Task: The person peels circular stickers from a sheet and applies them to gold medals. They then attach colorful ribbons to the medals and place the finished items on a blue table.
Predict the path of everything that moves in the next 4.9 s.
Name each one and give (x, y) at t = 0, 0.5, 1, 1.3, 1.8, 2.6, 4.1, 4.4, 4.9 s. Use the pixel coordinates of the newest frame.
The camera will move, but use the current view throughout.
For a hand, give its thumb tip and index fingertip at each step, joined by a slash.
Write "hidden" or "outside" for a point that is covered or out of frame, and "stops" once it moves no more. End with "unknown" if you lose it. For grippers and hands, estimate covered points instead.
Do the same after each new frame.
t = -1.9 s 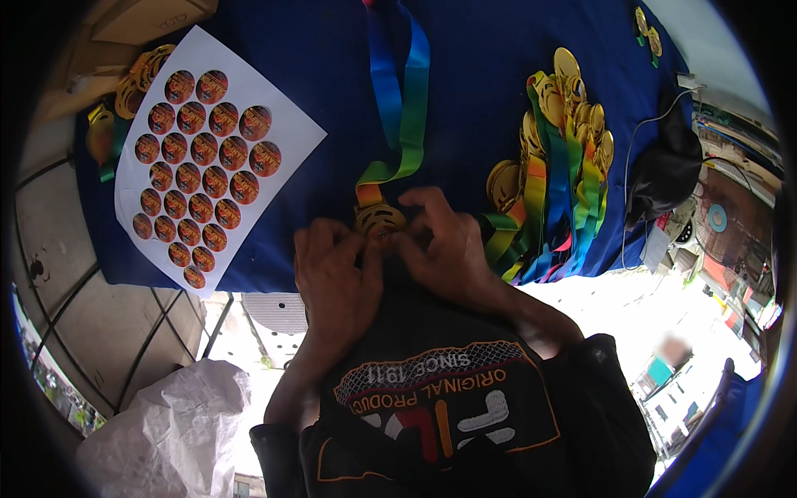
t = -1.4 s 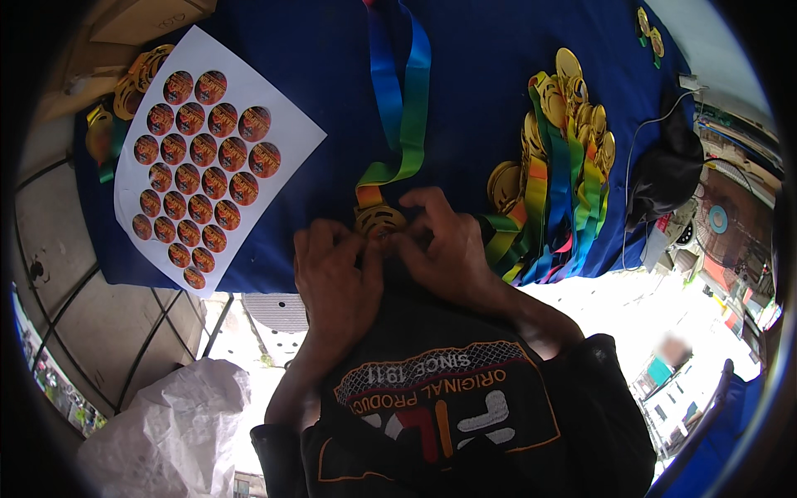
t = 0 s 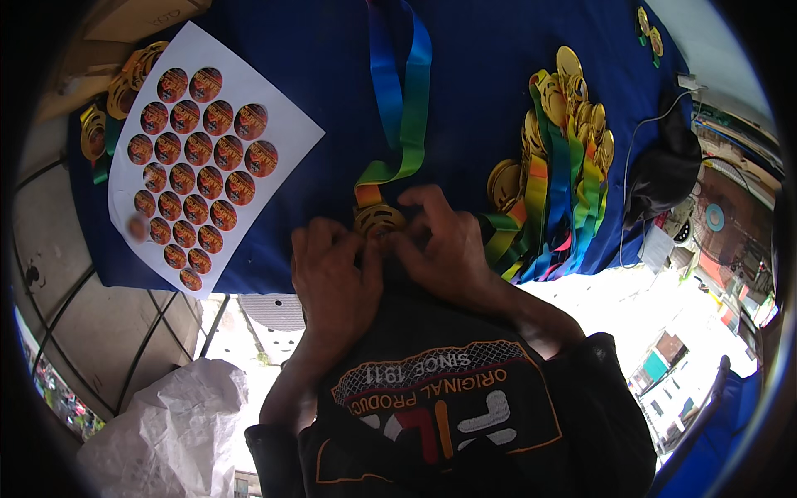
left hand: (372, 246)/(361, 250) (371, 246)/(361, 250) (372, 247)/(361, 249) (373, 246)/(360, 250) (372, 245)/(361, 250) (372, 253)/(360, 222) (379, 244)/(368, 202) stops
right hand: (396, 237)/(406, 199) (396, 237)/(406, 198) (395, 238)/(407, 198) (396, 238)/(406, 196) (396, 238)/(406, 197) (401, 221)/(401, 206) (401, 218)/(389, 204) (397, 223)/(393, 204) (388, 222)/(389, 199)

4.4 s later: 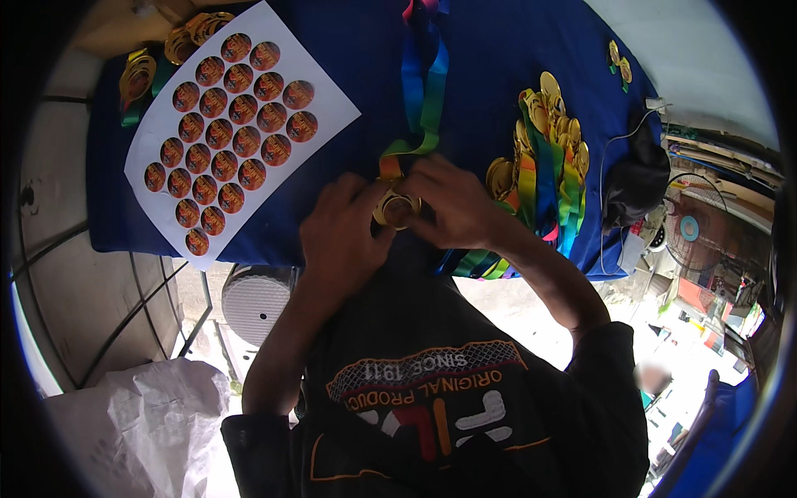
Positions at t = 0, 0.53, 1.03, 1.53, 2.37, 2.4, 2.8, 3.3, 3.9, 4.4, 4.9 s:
gold medal with rainbow ribbon: (396, 208) (397, 209) (389, 200) (380, 189) (302, 332) (308, 338) (491, 395) outside hidden hidden hidden
left hand: (387, 225)/(386, 184) (386, 230)/(389, 185) (395, 210)/(375, 176) (377, 194)/(367, 178) (244, 235)/(252, 220) (247, 237)/(254, 222) (384, 286)/(363, 189) unknown
right hand: (406, 210)/(405, 191) (398, 209)/(401, 186) (408, 205)/(403, 185) (390, 160)/(393, 151) unknown

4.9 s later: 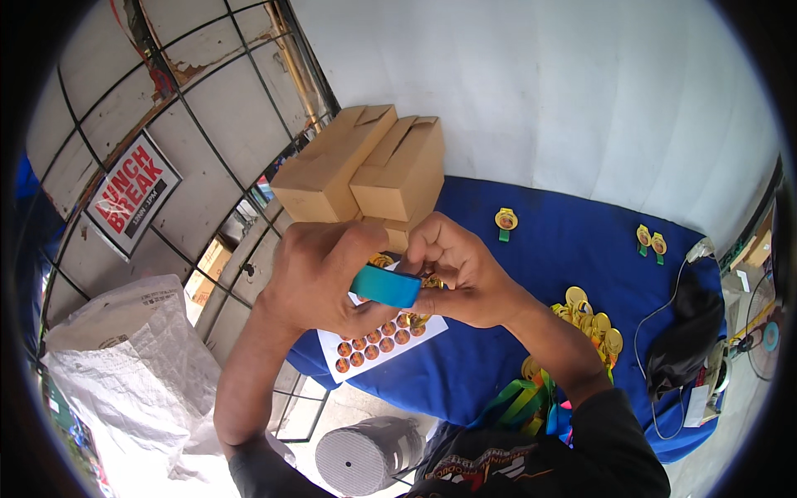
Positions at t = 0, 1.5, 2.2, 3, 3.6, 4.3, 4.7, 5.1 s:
gold medal with rainbow ribbon: (417, 289) (465, 320) (446, 366) (571, 292) (622, 233) (619, 235) (620, 231) (623, 227)
left hand: (394, 290)/(377, 247) (356, 248)/(420, 246) (452, 402)/(488, 330) (552, 297)/(564, 290) (616, 248)/(611, 235) (621, 259)/(621, 254) (621, 263)/(619, 250) (688, 286)/(688, 250)
right hand: (407, 307)/(415, 262) (443, 338)/(452, 297) (438, 354)/(441, 326) (576, 276)/(570, 265) (627, 234)/(621, 224) (621, 229)/(611, 226) (624, 223)/(617, 214) (610, 258)/(610, 256)

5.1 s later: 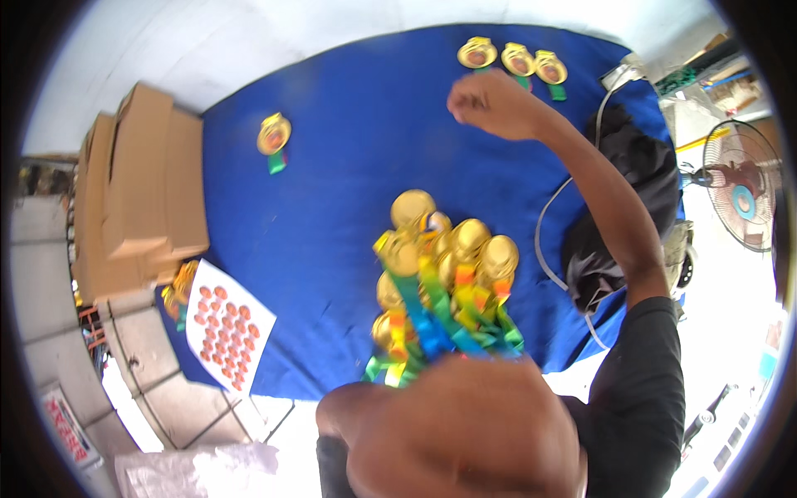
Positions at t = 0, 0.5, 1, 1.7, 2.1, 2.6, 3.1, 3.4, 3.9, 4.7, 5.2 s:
gold medal with rainbow ribbon: (470, 240) (479, 230) (671, 81) (331, 362) (328, 367) (333, 361) stops
white sheet of round stickers: (228, 330) (228, 330) (228, 330) (228, 330) (228, 330) (238, 328) (177, 360) (173, 351) (183, 362) (208, 400) (162, 339)
left hand: (581, 467)/(632, 404) outside (427, 372)/(442, 348) (223, 176)/(220, 158) (246, 322)/(245, 316) (311, 366)/(315, 356) (303, 392)/(303, 340) (228, 363)/(238, 334) (206, 410)/(190, 367) (205, 390)/(168, 359) (179, 375)/(170, 364)
right hand: (463, 116)/(463, 111) (490, 224)/(492, 205) (668, 2)/outside (359, 376)/(360, 358) (296, 361)/(293, 344) (214, 291)/(205, 285) (191, 336)/(179, 304) (198, 335)/(181, 293) (216, 344)/(197, 324) (210, 379)/(207, 370) (220, 396)/(193, 382)

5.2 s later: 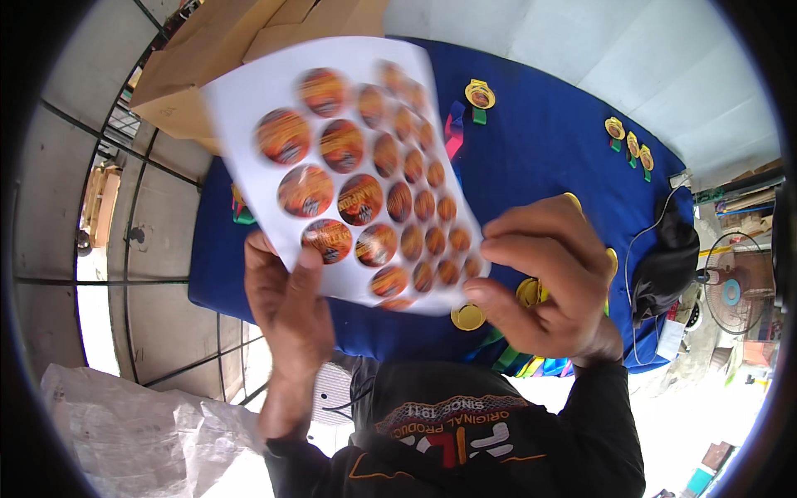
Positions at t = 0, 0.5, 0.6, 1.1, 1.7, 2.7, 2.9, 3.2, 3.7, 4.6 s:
white sheet of round stickers: (355, 181) (349, 272) (352, 263) (356, 269) (340, 287) (357, 249) (368, 247) (361, 263) (366, 264) (377, 245)
round orange sticker: hidden (398, 285) (397, 282) (401, 281) (411, 287) (419, 290) (415, 295) (427, 289) (432, 289) (440, 293)
left hand: (321, 253)/(297, 233) (372, 300)/(345, 250) (372, 299)/(346, 251) (393, 297)/(365, 252) (398, 300)/(370, 255) (392, 289)/(374, 253) (392, 285)/(367, 245) (406, 298)/(365, 251) (401, 300)/(366, 249) (422, 283)/(415, 258)
right hand: (467, 285)/(482, 241) (414, 291)/(404, 259) (422, 283)/(410, 259) (425, 277)/(416, 265) (430, 280)/(424, 273) (435, 288)/(425, 276) (434, 292)/(425, 282) (443, 294)/(434, 288) (448, 295)/(441, 287) (453, 298)/(445, 293)

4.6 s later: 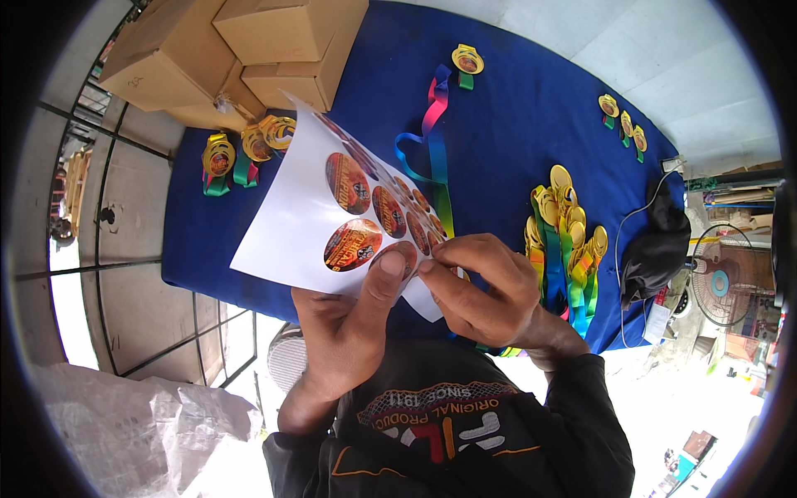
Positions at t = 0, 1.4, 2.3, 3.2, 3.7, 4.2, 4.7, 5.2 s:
white sheet of round stickers: (349, 212) (365, 206) (236, 238) (301, 227) stops
round orange sticker: (420, 266) (416, 279) (484, 250) (466, 276) (444, 304) (444, 298) stops
left hand: (397, 255)/(391, 226) (404, 253)/(400, 234) (170, 275)/(183, 229) (450, 293)/(443, 288) (432, 313)/(427, 309) (437, 305)/(426, 307) stops
right hand: (434, 273)/(425, 267) (429, 280)/(423, 276) (493, 266)/(507, 247) (481, 282)/(473, 283) (464, 308)/(470, 297) (457, 302)/(463, 299) stops

